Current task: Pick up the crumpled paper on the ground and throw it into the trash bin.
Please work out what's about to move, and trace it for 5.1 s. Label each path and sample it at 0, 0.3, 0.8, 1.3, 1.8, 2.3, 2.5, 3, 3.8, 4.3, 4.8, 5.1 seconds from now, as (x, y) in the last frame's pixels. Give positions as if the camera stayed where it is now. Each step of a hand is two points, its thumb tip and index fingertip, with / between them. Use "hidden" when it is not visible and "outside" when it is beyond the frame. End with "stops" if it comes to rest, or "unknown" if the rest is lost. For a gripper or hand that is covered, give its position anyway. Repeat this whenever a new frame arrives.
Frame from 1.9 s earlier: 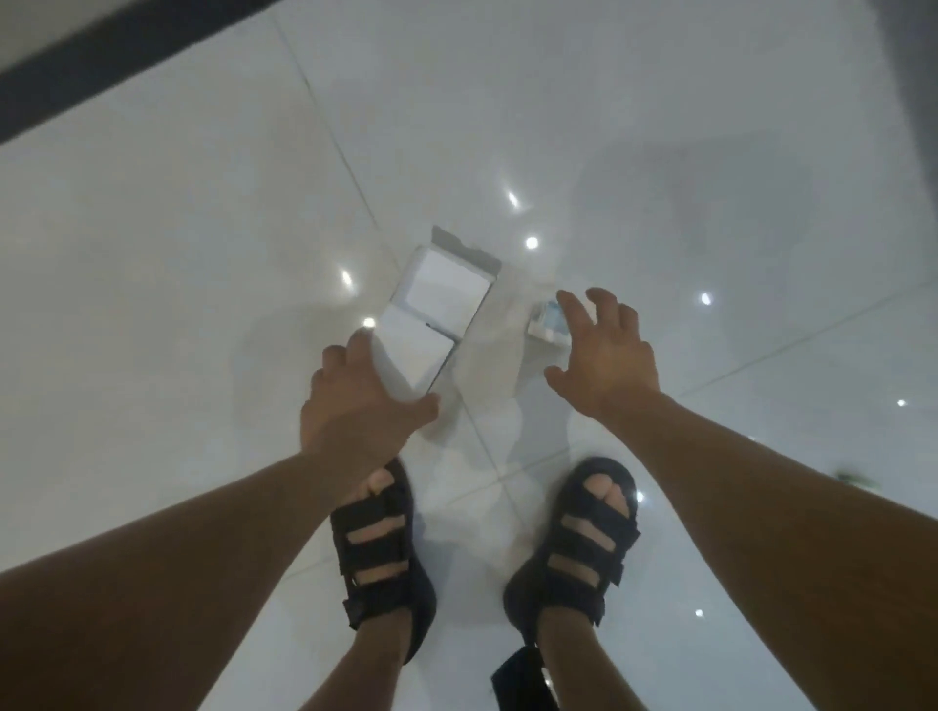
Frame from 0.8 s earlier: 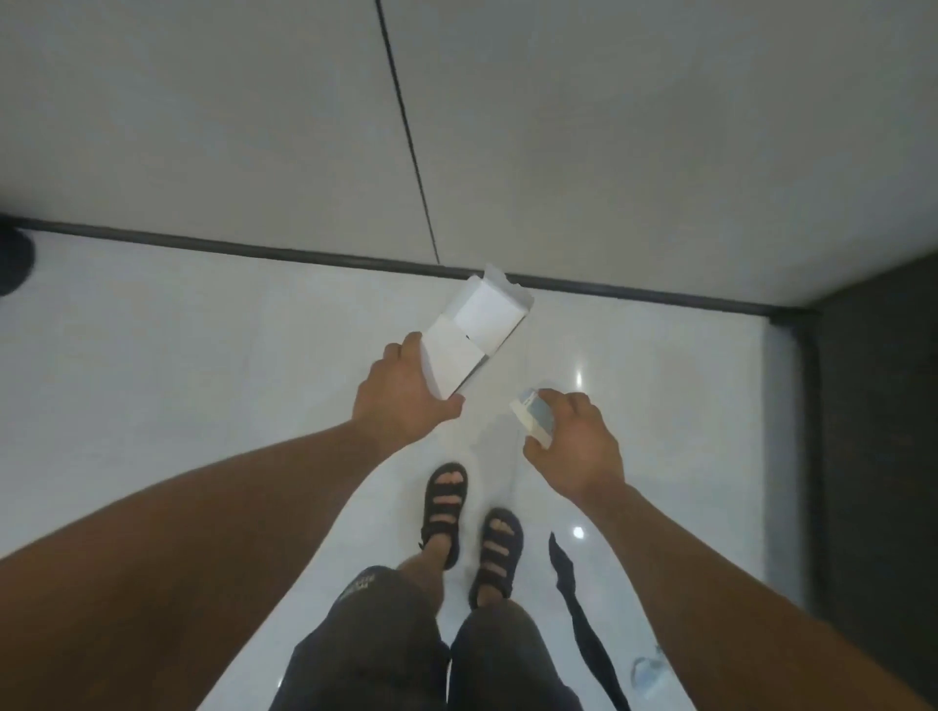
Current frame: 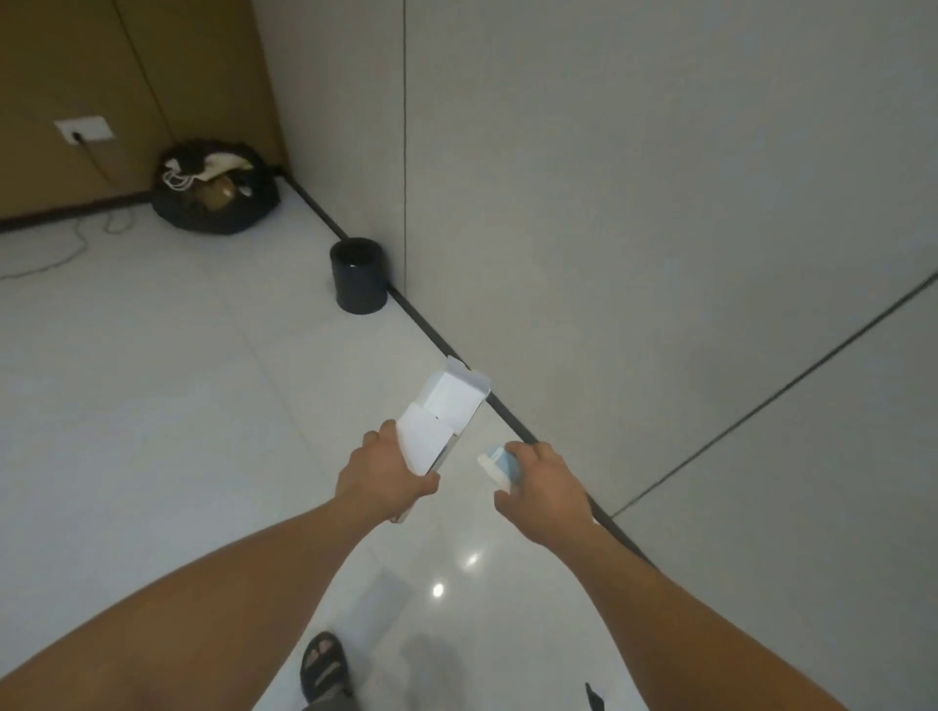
white cardboard box: (438, 418) (324, 342) (274, 250) (300, 202) (297, 151) (333, 187) (343, 217) (358, 263) (358, 263) (358, 263) hidden hidden
crushed blue and white paper cup: (501, 466) (380, 376) (319, 265) (337, 203) (324, 159) (348, 184) (357, 219) hidden hidden hidden hidden hidden
left hand: (439, 476)/(396, 430) (306, 382)/(265, 348) (271, 264)/(230, 245) (299, 199)/(266, 188) (289, 140)/(269, 134) (335, 167)/(319, 170) (349, 199)/(335, 197) (353, 244)/(342, 238) (330, 212)/(323, 209) (339, 177)/(353, 176) (361, 231)/(397, 231) (386, 276)/(429, 282)
right hand: (496, 489)/(507, 443) (372, 392)/(384, 353) (314, 272)/(320, 245) (333, 208)/(339, 191) (318, 162)/(329, 150) (345, 186)/(352, 181) (354, 218)/(360, 217) (354, 254)/(368, 250) (346, 222)/(361, 216) (345, 195)/(371, 198) (347, 256)/(380, 269) (361, 303)/(392, 325)

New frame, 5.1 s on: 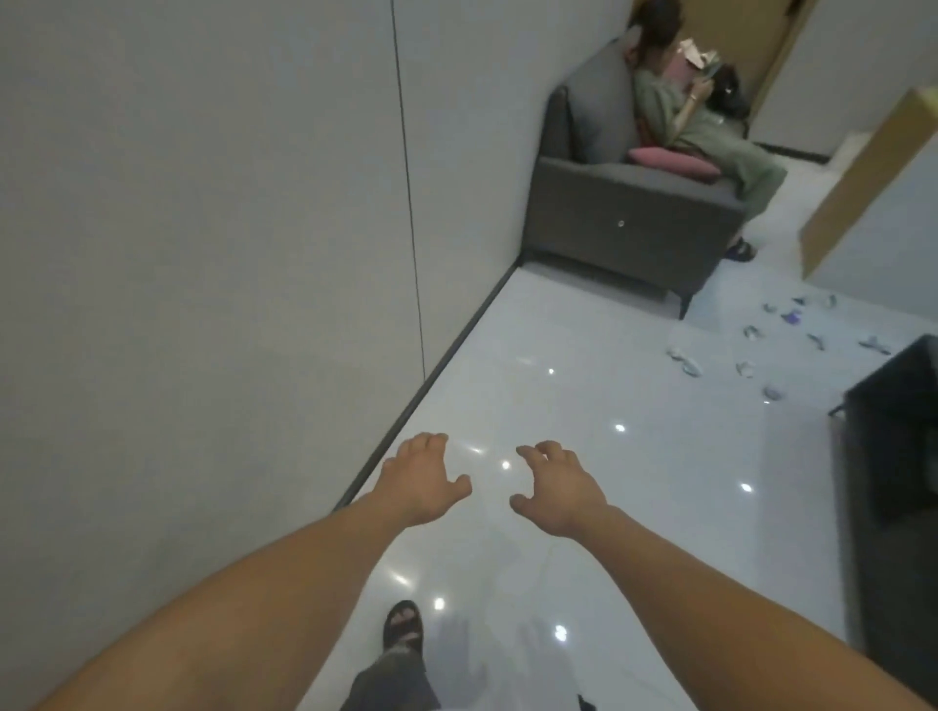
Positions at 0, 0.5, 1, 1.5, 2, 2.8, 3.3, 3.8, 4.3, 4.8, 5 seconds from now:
flattened blue and white paper cup: (690, 368) (690, 368) (690, 368) (690, 368) (690, 368) (690, 368) (690, 368) (681, 361) (659, 356) (666, 311) (670, 275)
crumpled green and white paper cup: (674, 355) (674, 355) (674, 355) (674, 355) (674, 355) (674, 355) (674, 355) (674, 355) (674, 355) (695, 319) (703, 278)
left hand: (469, 474)/(442, 430) (549, 338)/(535, 310) (682, 282)/(664, 261) (734, 241)/(718, 228) (762, 221)/(747, 213) (731, 264)/(712, 265) (689, 350)/(674, 351) (688, 355)/(678, 357) (658, 352)/(654, 352) (665, 307)/(664, 308) (670, 270)/(667, 272)
right hand: (512, 495)/(520, 444) (585, 378)/(604, 351) (710, 311)/(726, 290) (767, 271)/(780, 258) (785, 247)/(796, 240) (756, 279)/(761, 280) (692, 359)/(701, 355) (683, 366)/(682, 359) (675, 361)/(668, 348) (695, 323)/(687, 314) (704, 282)/(694, 273)

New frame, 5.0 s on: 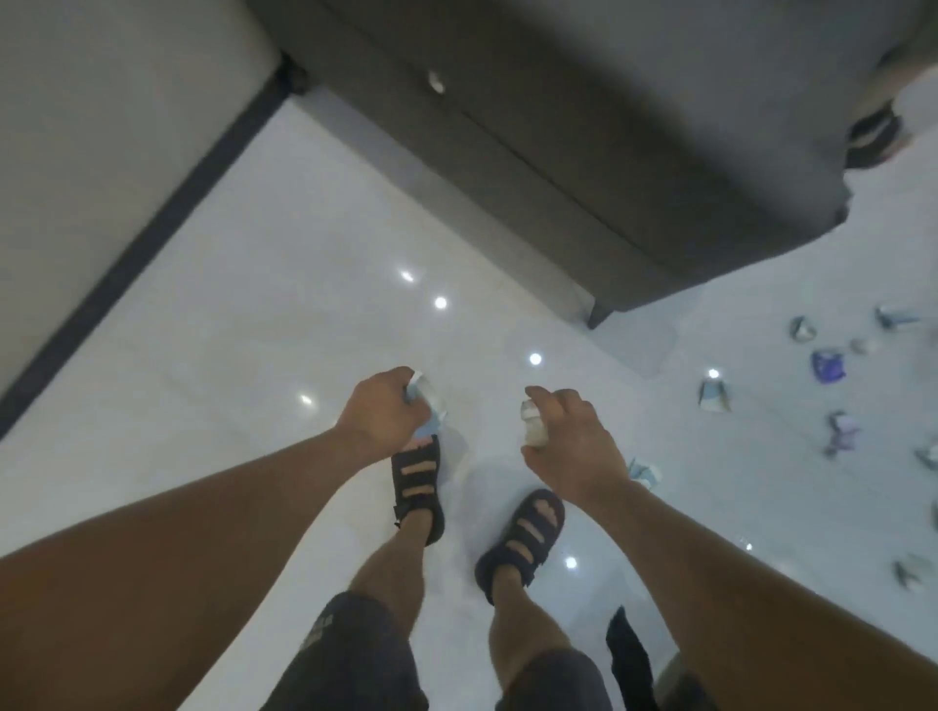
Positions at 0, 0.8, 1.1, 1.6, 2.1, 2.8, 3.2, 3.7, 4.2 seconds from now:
flattened blue and white paper cup: (425, 406) outside hidden hidden hidden hidden hidden outside outside
crumpled green and white paper cup: (535, 424) outside hidden hidden hidden hidden hidden outside outside
right hand: (527, 445)/(530, 386) outside unknown

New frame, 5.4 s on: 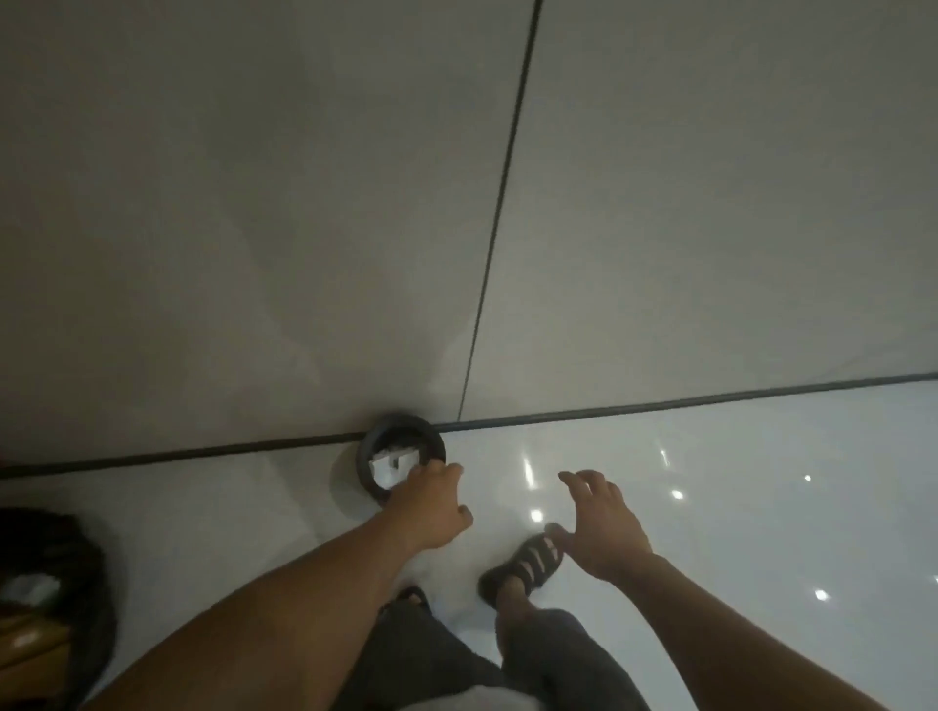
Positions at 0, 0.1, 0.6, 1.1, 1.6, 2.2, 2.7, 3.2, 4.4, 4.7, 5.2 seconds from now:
left hand: (468, 506)/(458, 471) (492, 515)/(483, 480) (875, 638)/(853, 567) outside outside outside outside outside outside outside outside
right hand: (543, 520)/(562, 467) (578, 550)/(603, 497) outside outside outside outside outside outside outside outside outside

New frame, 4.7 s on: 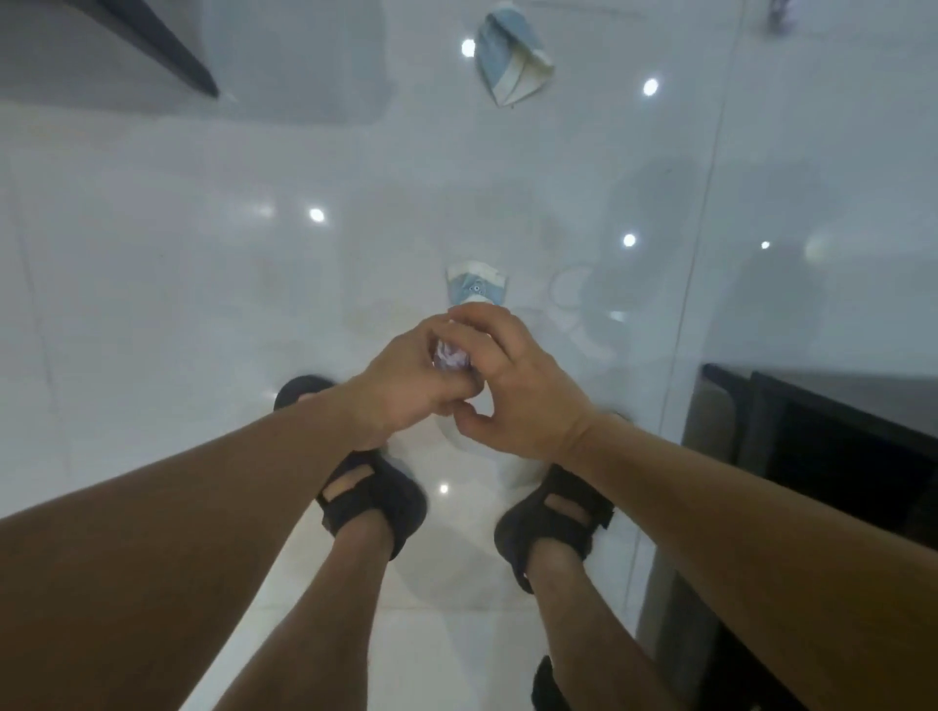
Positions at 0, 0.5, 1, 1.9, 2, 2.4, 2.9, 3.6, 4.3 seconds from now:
crumpled lilac paper ball: (451, 353) (378, 350) (268, 340) hidden hidden hidden hidden hidden hidden
dented blue and white paper cup: (476, 286) (458, 301) (457, 333) hidden hidden hidden hidden hidden hidden
left hand: (485, 385)/(487, 344) (395, 369)/(380, 345) (289, 383)/(272, 336) unknown
right hand: (450, 403)/(445, 328) (474, 336)/(445, 288) (467, 349)/(447, 310) unknown

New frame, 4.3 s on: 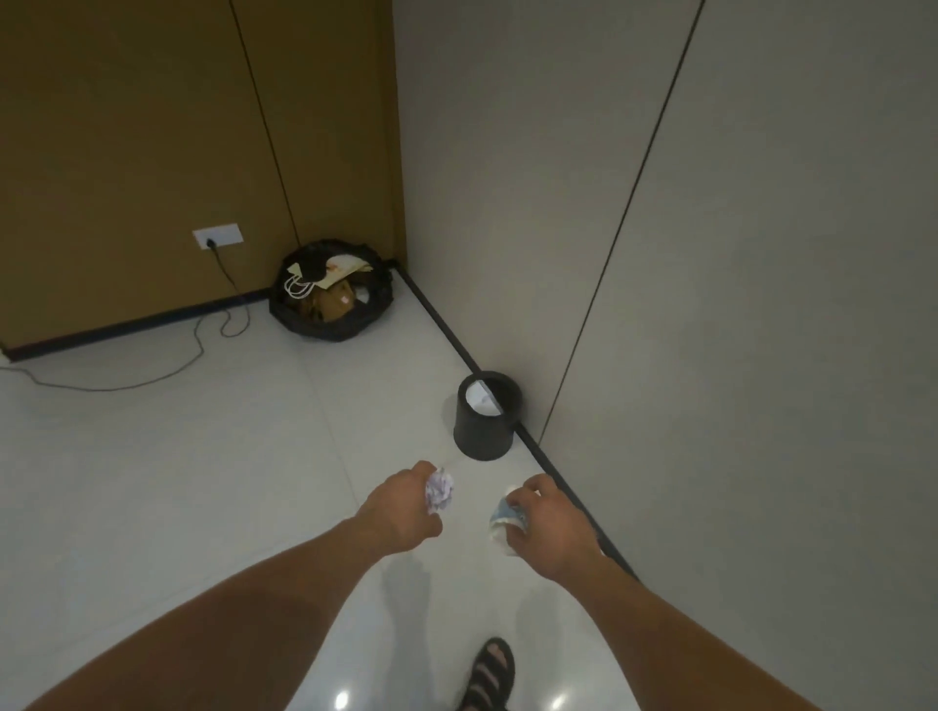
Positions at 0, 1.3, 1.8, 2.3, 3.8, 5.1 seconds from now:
crumpled lilac paper ball: (438, 490) (487, 339) (482, 387) hidden hidden hidden
dented blue and white paper cup: (510, 520) (509, 349) hidden hidden hidden hidden
left hand: (435, 520)/(435, 483) (486, 342)/(488, 337) (478, 396)/(479, 382) (469, 327)/(477, 314) outside unknown
right hand: (508, 523)/(507, 497) (505, 350)/(510, 348) (490, 396)/(495, 393) (484, 346)/(499, 342) outside unknown

